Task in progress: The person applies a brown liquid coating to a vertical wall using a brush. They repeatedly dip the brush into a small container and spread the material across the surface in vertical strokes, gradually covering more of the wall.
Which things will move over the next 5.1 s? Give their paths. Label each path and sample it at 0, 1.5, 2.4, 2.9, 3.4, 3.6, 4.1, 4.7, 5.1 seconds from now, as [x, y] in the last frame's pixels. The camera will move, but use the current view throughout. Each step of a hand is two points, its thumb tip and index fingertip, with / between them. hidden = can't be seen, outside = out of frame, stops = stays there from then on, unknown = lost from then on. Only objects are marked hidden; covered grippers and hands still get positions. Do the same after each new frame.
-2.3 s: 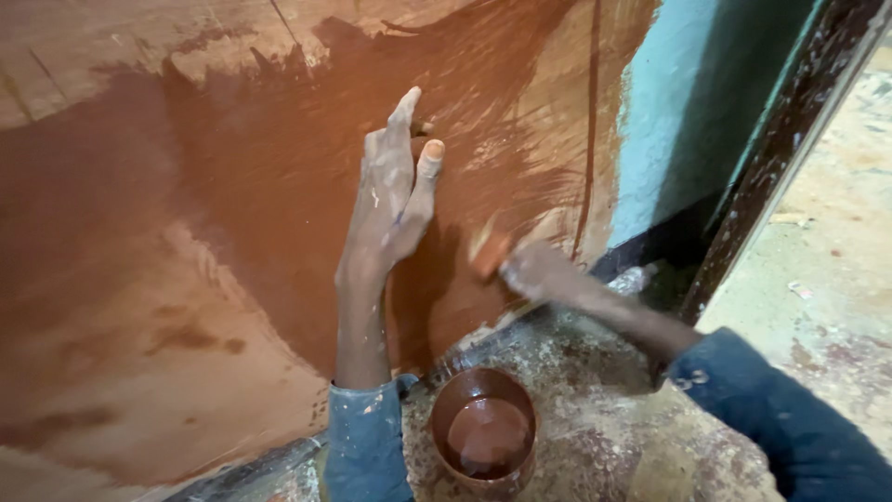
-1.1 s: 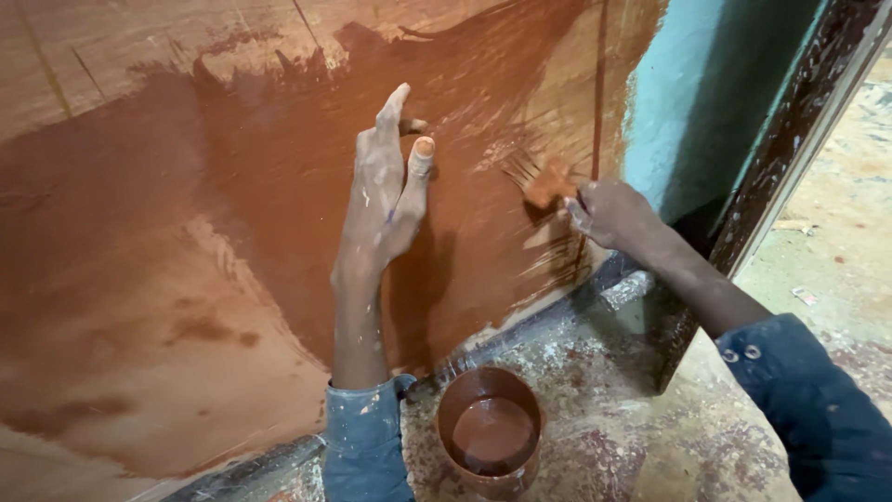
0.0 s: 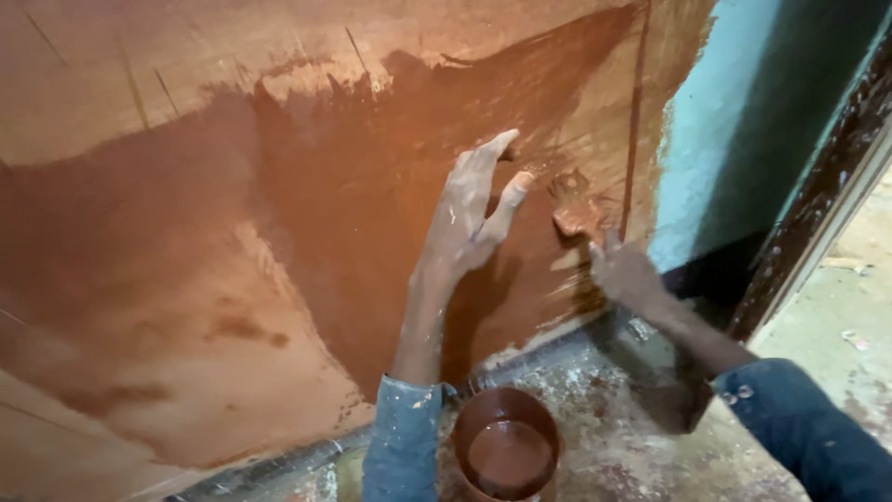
orange-brown paintbrush: [578, 216] [526, 333] [484, 442] [570, 211] [723, 77] [672, 93] [619, 320] [654, 120] [655, 90]
left hand: [525, 178]/[510, 130] [526, 202]/[500, 139] [496, 408]/[486, 380] [534, 226]/[482, 137] [527, 172]/[447, 92] [534, 169]/[460, 90] [605, 230]/[571, 157] [583, 193]/[540, 127] [552, 188]/[515, 123]
right hand: [598, 258]/[602, 244] [545, 339]/[564, 335] [472, 443]/[470, 450] [608, 232]/[592, 200] [733, 133]/[752, 94] [707, 131]/[705, 124] [631, 322]/[646, 314] [680, 158]/[690, 152] [681, 128]/[676, 140]

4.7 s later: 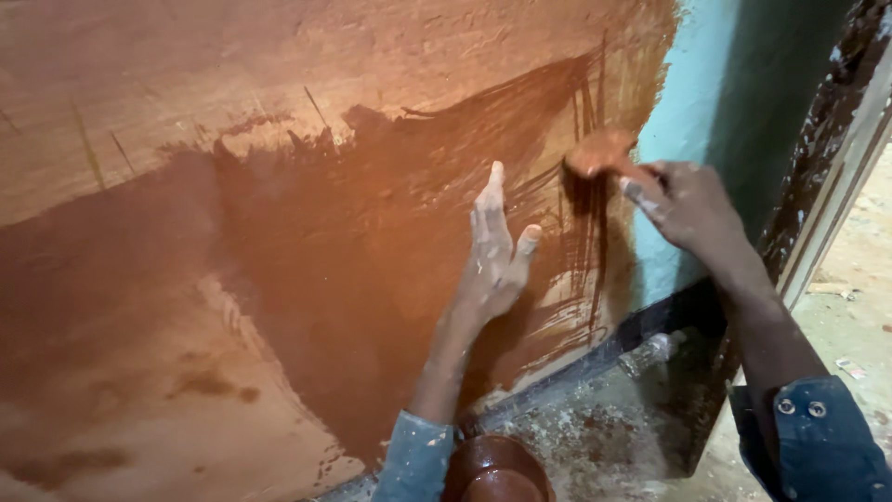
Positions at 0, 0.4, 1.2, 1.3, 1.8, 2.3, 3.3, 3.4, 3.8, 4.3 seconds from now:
orange-brown paintbrush: [602, 155] [598, 128] [554, 270] [561, 220] [563, 183] [611, 234] [474, 312] [455, 336] [594, 141] [562, 193]
left hand: [534, 226]/[492, 167] [503, 222]/[468, 164] [505, 220]/[476, 168] [496, 221]/[469, 174] [485, 223]/[462, 184] [486, 224]/[467, 190] [463, 220]/[447, 186] [463, 217]/[447, 186] [482, 223]/[467, 191] [483, 223]/[469, 193]
right hand: [628, 189]/[639, 182] [623, 162]/[623, 172] [577, 264]/[597, 277] [588, 232]/[608, 239] [605, 209]/[611, 190] [636, 250]/[657, 253] [479, 317]/[482, 307] [465, 343]/[466, 326] [610, 164]/[613, 153] [594, 240]/[558, 196]

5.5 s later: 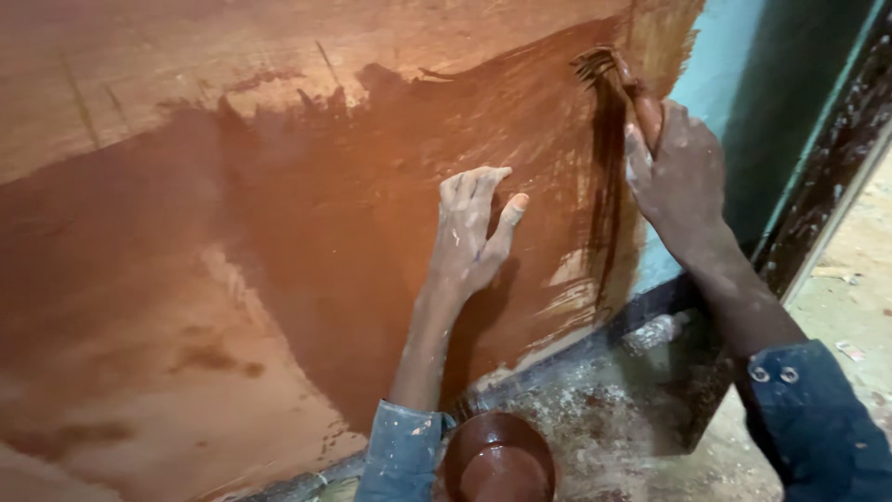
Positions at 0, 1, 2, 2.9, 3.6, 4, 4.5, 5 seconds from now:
orange-brown paintbrush: [629, 81] [553, 328] [474, 485] [609, 267] [599, 255] [558, 354] [593, 329] [579, 341]
left hand: [519, 202]/[505, 171] [513, 350]/[505, 330] [460, 417]/[454, 415] [486, 359]/[498, 319] [506, 349]/[524, 314] [511, 350]/[536, 329] [522, 349]/[523, 310] [497, 356]/[521, 333]
right hand: [629, 133]/[658, 108] [584, 351]/[579, 345] outside/[493, 499] [615, 281]/[617, 261] [611, 302]/[618, 273] [581, 378]/[568, 368] [600, 349]/[602, 353] [577, 359]/[580, 367]

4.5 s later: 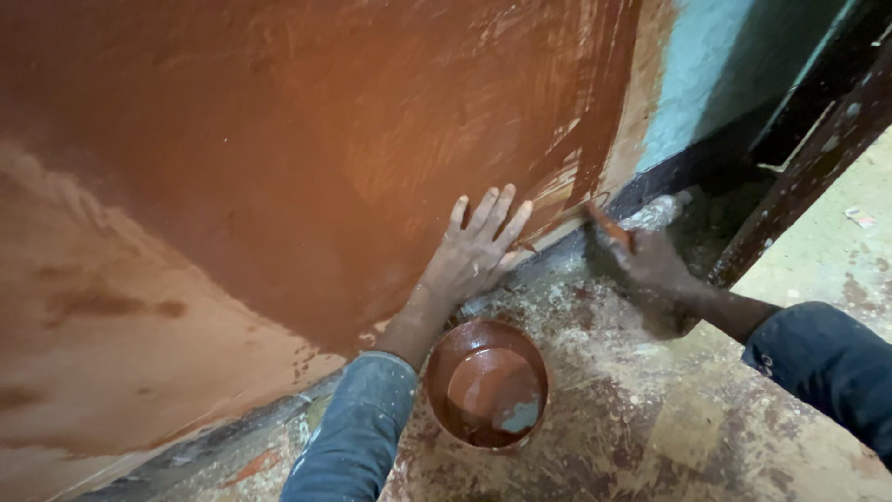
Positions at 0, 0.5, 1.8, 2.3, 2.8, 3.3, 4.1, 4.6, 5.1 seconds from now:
orange-brown paintbrush: [606, 224] [588, 240] [570, 250] [588, 250] [591, 238] [519, 290] [634, 168] [527, 288] [603, 175]
left hand: [526, 254]/[526, 205] [494, 266]/[524, 235] [525, 266]/[539, 216] [513, 257]/[538, 218] [511, 264]/[534, 221] [517, 258]/[547, 223] [502, 302]/[520, 209] [502, 302]/[522, 217] [510, 293]/[531, 220]
right hand: [615, 246]/[616, 252] [586, 260]/[589, 268] [579, 260]/[574, 269] [597, 270]/[583, 242] [587, 256]/[589, 249] [524, 301]/[519, 294] [634, 211]/[644, 216] [554, 302]/[555, 292] [622, 198]/[628, 187]

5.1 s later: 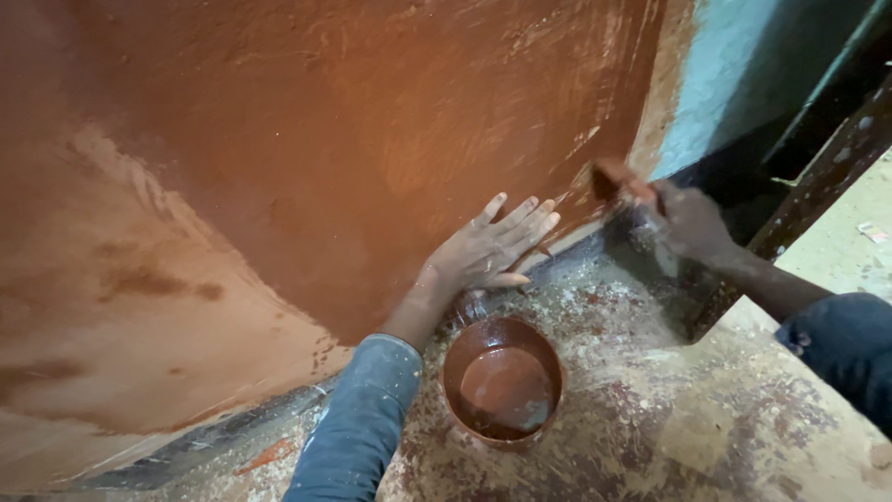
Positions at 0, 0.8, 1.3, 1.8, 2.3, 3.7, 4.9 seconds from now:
orange-brown paintbrush: [622, 179] [593, 210] [608, 218] [758, 3] [549, 268] [532, 298] outside
left hand: [530, 289]/[553, 219] [536, 292]/[561, 237] [546, 293]/[577, 245] [544, 282]/[565, 232] [539, 273]/[540, 231] [542, 255]/[582, 227] outside
right hand: [640, 201]/[646, 191] [611, 246]/[615, 243] [623, 241]/[620, 230] [734, 73]/[748, 71] [559, 283]/[548, 279] [536, 308]/[522, 300] outside

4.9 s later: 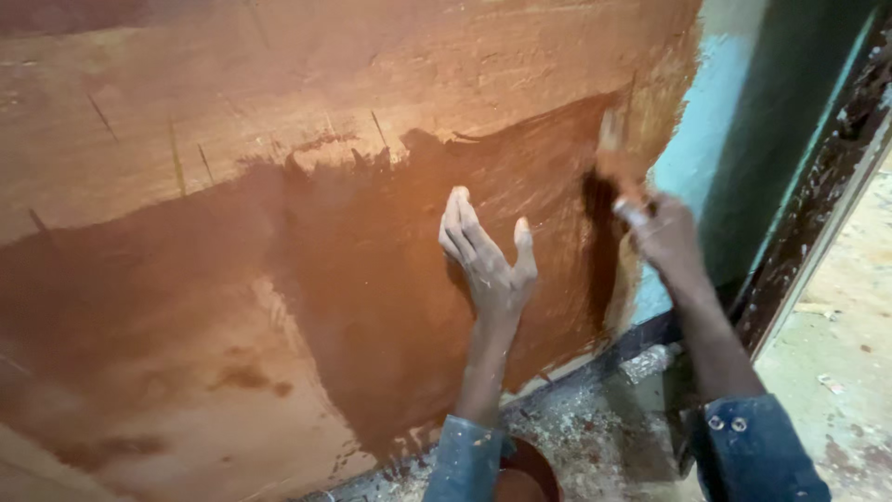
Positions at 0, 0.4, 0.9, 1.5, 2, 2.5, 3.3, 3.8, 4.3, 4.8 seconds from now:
orange-brown paintbrush: [617, 170] [558, 329] [604, 221] [599, 249] [547, 377] outside [621, 244] [648, 215] [625, 351] [660, 174]
left hand: [520, 223]/[459, 191] [482, 250]/[434, 216] [517, 256]/[483, 215] [551, 259]/[502, 211] [521, 346]/[516, 303] [466, 454]/[454, 442] [547, 310]/[529, 265] [615, 291]/[589, 243] [617, 304]/[593, 262] [617, 324]/[600, 278]
right hand: [616, 205]/[625, 198] [580, 335]/[582, 324] [621, 244]/[632, 222] [612, 272]/[623, 256] [567, 389]/[560, 384] outside [649, 270]/[664, 280] [669, 243]/[676, 251] [624, 357]/[624, 352] [673, 208]/[685, 191]

